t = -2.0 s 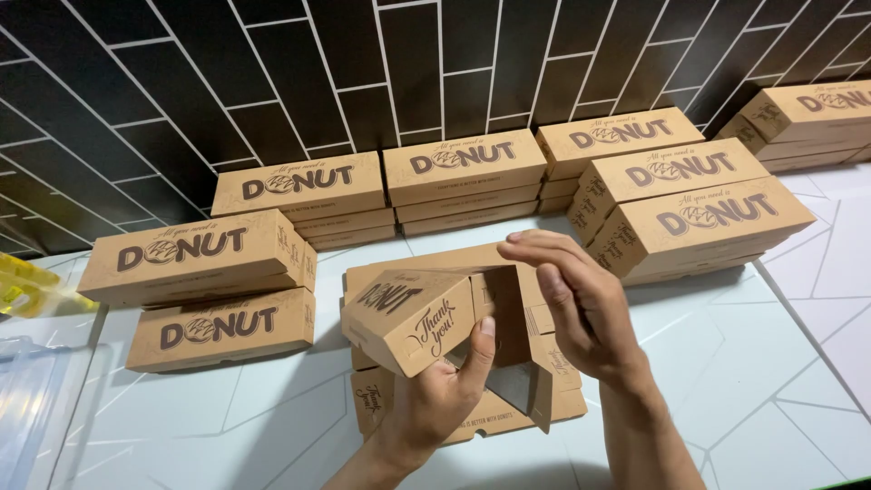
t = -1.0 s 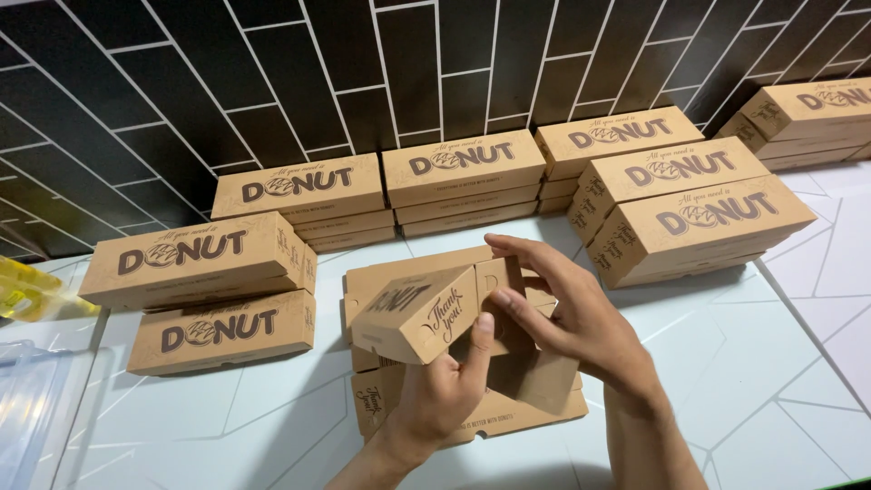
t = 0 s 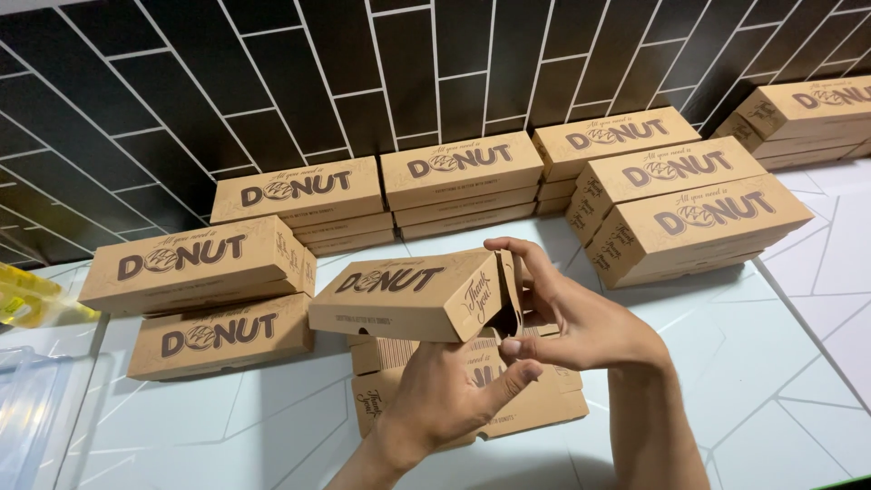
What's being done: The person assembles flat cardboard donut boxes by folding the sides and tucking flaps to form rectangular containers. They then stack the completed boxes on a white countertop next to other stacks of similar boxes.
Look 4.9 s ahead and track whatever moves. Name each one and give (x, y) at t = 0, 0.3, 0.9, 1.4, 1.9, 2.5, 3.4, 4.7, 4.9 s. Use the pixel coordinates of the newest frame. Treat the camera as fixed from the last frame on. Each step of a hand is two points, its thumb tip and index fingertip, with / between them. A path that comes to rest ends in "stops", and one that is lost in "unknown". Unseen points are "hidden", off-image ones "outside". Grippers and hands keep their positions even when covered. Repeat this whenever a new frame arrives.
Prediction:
brown cardboard donut box: (422, 297) (419, 296) (428, 286) (426, 288) (413, 271) (400, 288) (398, 289) (382, 286) (394, 300)
left hand: (536, 364)/(525, 320) (509, 353)/(479, 369) (529, 363)/(507, 367) (523, 372)/(517, 355) (488, 317)/(481, 311) (485, 329)/(481, 279) (480, 323)/(471, 278) (488, 318)/(464, 272) (486, 307)/(462, 263)
right hand: (502, 347)/(485, 247) (512, 350)/(475, 260) (510, 310)/(498, 231) (511, 299)/(497, 231) (519, 283)/(498, 211) (512, 295)/(481, 226) (500, 316)/(477, 245) (503, 308)/(507, 302) (501, 290)/(498, 291)

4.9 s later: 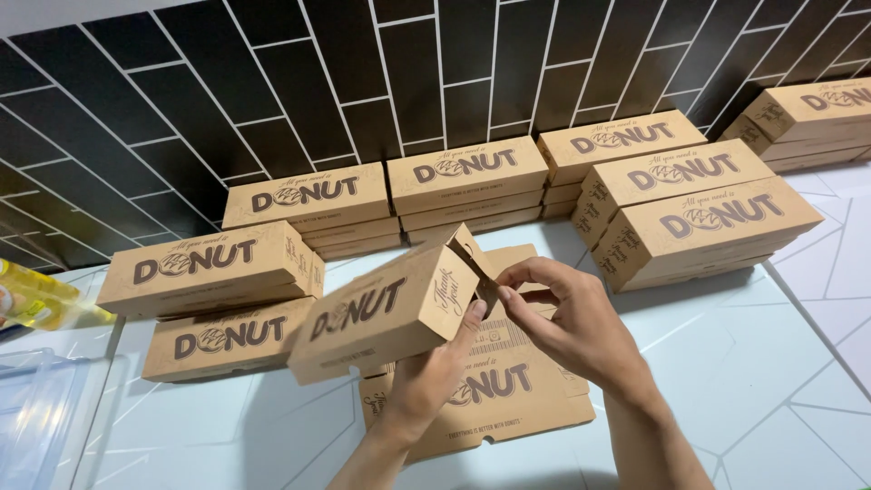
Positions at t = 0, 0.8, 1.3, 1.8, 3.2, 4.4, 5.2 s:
brown cardboard donut box: (395, 302) (406, 303) (409, 295) (412, 297) (423, 307) (495, 255) (458, 280)
left hand: (484, 309)/(462, 266) (478, 299)/(472, 274) (491, 334)/(483, 306) (479, 315)/(492, 331) (479, 317)/(447, 371) (419, 309)/(389, 305) (387, 314)/(362, 250)
right hand: (500, 292)/(497, 293) (490, 309)/(494, 307) (486, 316)/(479, 243) (476, 327)/(481, 270) (474, 369)/(481, 283) (612, 246)/(580, 190) (528, 271)/(529, 329)

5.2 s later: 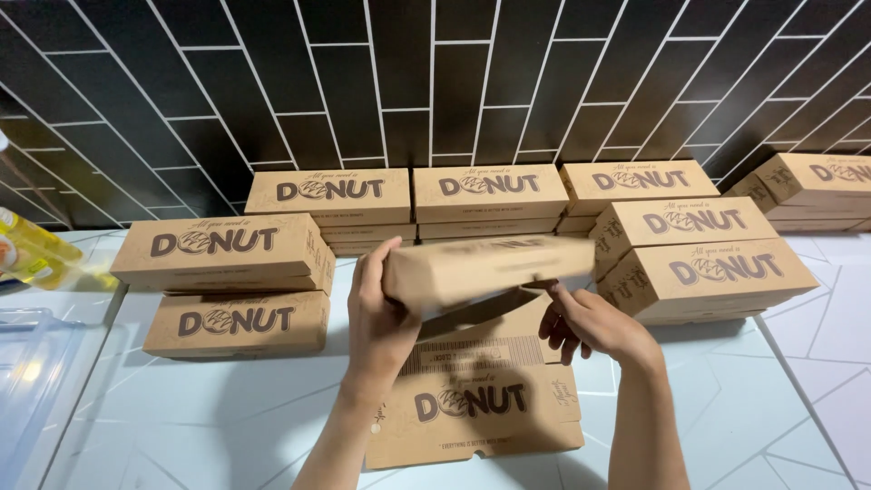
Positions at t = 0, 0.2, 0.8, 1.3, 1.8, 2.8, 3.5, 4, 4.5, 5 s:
brown cardboard donut box: (483, 279) (488, 277) (546, 299) (530, 281) (526, 285) (526, 297) stops
left hand: (411, 303)/(396, 237) (431, 297)/(426, 248) (498, 321)/(491, 286) (477, 294)/(496, 275) (477, 279)/(476, 270) (489, 293)/(490, 281) (497, 296)/(494, 284) (499, 299)/(496, 286) (501, 299)/(495, 282) (497, 299)/(501, 286)
right hand: (550, 280)/(541, 337) (549, 286)/(525, 273) (529, 291)/(554, 333) (506, 287)/(489, 292) (492, 294)/(484, 305) (494, 309)/(502, 314) (491, 310)/(523, 325) (493, 311)/(498, 308) (493, 309)/(514, 321) (501, 314)/(495, 304)

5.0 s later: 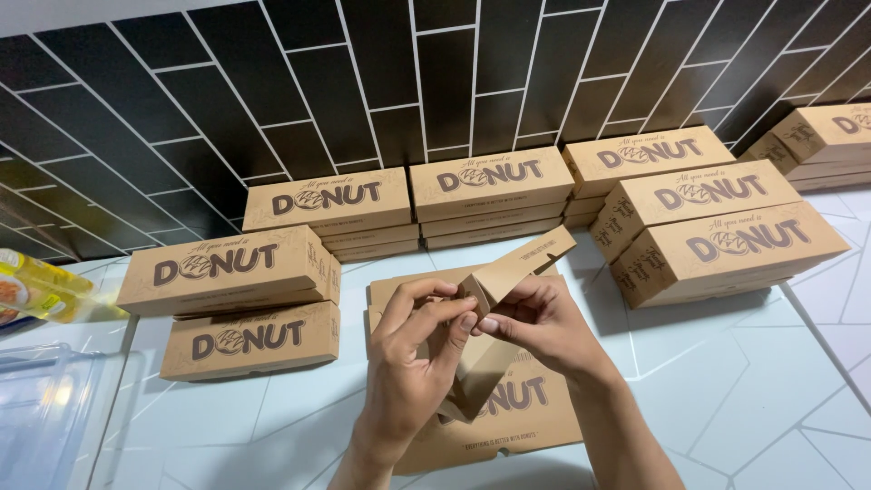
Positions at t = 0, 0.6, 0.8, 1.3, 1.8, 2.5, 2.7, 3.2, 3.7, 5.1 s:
brown cardboard donut box: (498, 308) (491, 313) (496, 316) (499, 319) (508, 333) (501, 333) (505, 341) (511, 345) (508, 347) (519, 306)
left hand: (466, 316)/(472, 301) (463, 305)/(476, 266) (482, 325)/(486, 265) (481, 344)/(493, 264) (485, 347)/(501, 269) (473, 315)/(498, 273) (488, 366)/(499, 264) (479, 343)/(508, 270) (477, 354)/(509, 272) (473, 334)/(462, 277)
right hand: (481, 325)/(475, 314) (479, 312)/(471, 325) (496, 294)/(499, 330) (506, 291)/(521, 330) (519, 287)/(533, 331) (476, 330)/(527, 353) (503, 299)/(524, 338) (523, 296)/(537, 346) (506, 301)/(530, 343) (508, 322)/(500, 301)

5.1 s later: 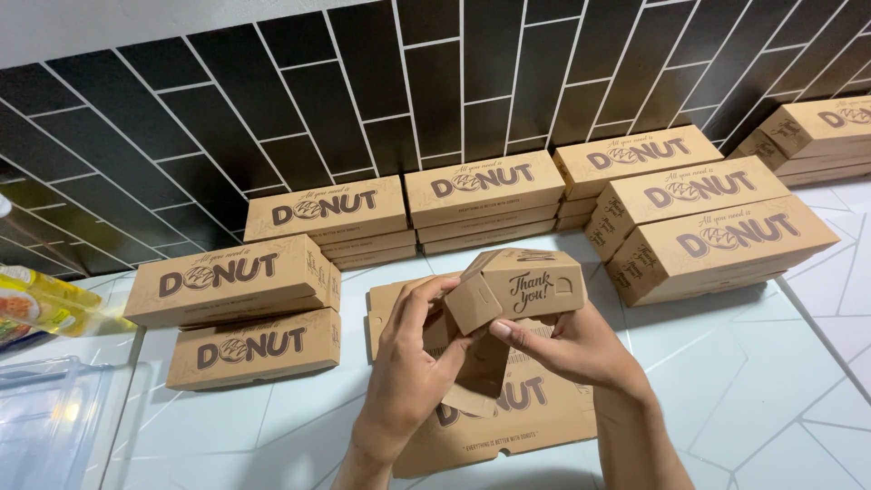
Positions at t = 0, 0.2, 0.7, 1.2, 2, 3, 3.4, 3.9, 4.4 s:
brown cardboard donut box: (510, 306) (510, 314) (519, 314) (515, 314) (512, 316) (516, 273) (524, 278) (534, 285) (518, 274)
left hand: (467, 335)/(454, 280) (503, 351)/(464, 282) (495, 344)/(469, 289) (470, 337)/(464, 300) (489, 382)/(473, 289) (450, 310)/(438, 297) (452, 312)/(444, 299) (454, 317)/(449, 303) (444, 309)/(438, 262)
right hand: (500, 323)/(492, 303) (478, 326)/(476, 306) (482, 321)/(488, 323) (471, 336)/(473, 329) (500, 305)/(511, 318) (471, 317)/(478, 286) (468, 323)/(474, 321) (482, 346)/(472, 314) (495, 315)/(462, 315)

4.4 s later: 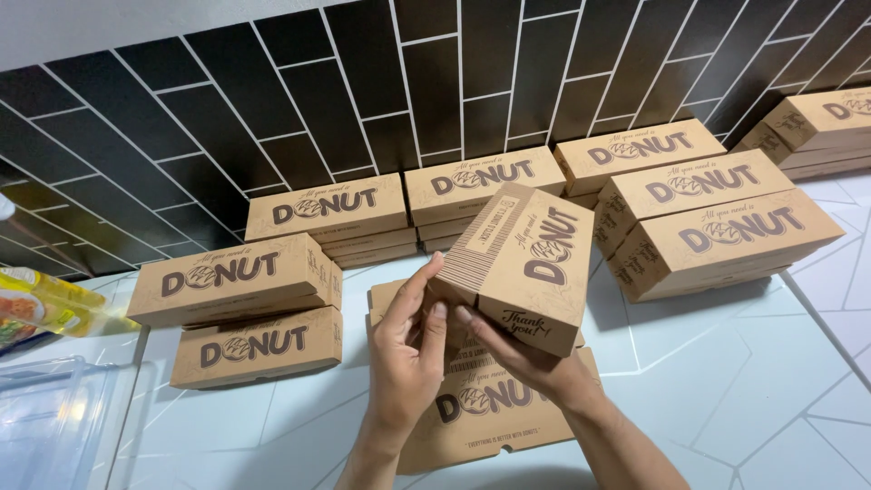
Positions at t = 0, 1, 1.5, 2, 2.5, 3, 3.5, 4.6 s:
brown cardboard donut box: (517, 272) (531, 289) (529, 288) (529, 297) (530, 299) (513, 300) (504, 302) (512, 305)
left hand: (442, 309)/(436, 261) (459, 328)/(458, 262) (456, 328)/(457, 264) (464, 330)/(460, 263) (480, 344)/(469, 289) (468, 315)/(444, 293) (457, 317)/(441, 312) (458, 319)/(445, 308)
right hand: (495, 314)/(462, 314) (477, 311)/(482, 285) (479, 315)/(480, 279) (480, 310)/(482, 278) (498, 315)/(497, 305) (464, 383)/(460, 306) (456, 367)/(465, 334) (514, 310)/(476, 298)

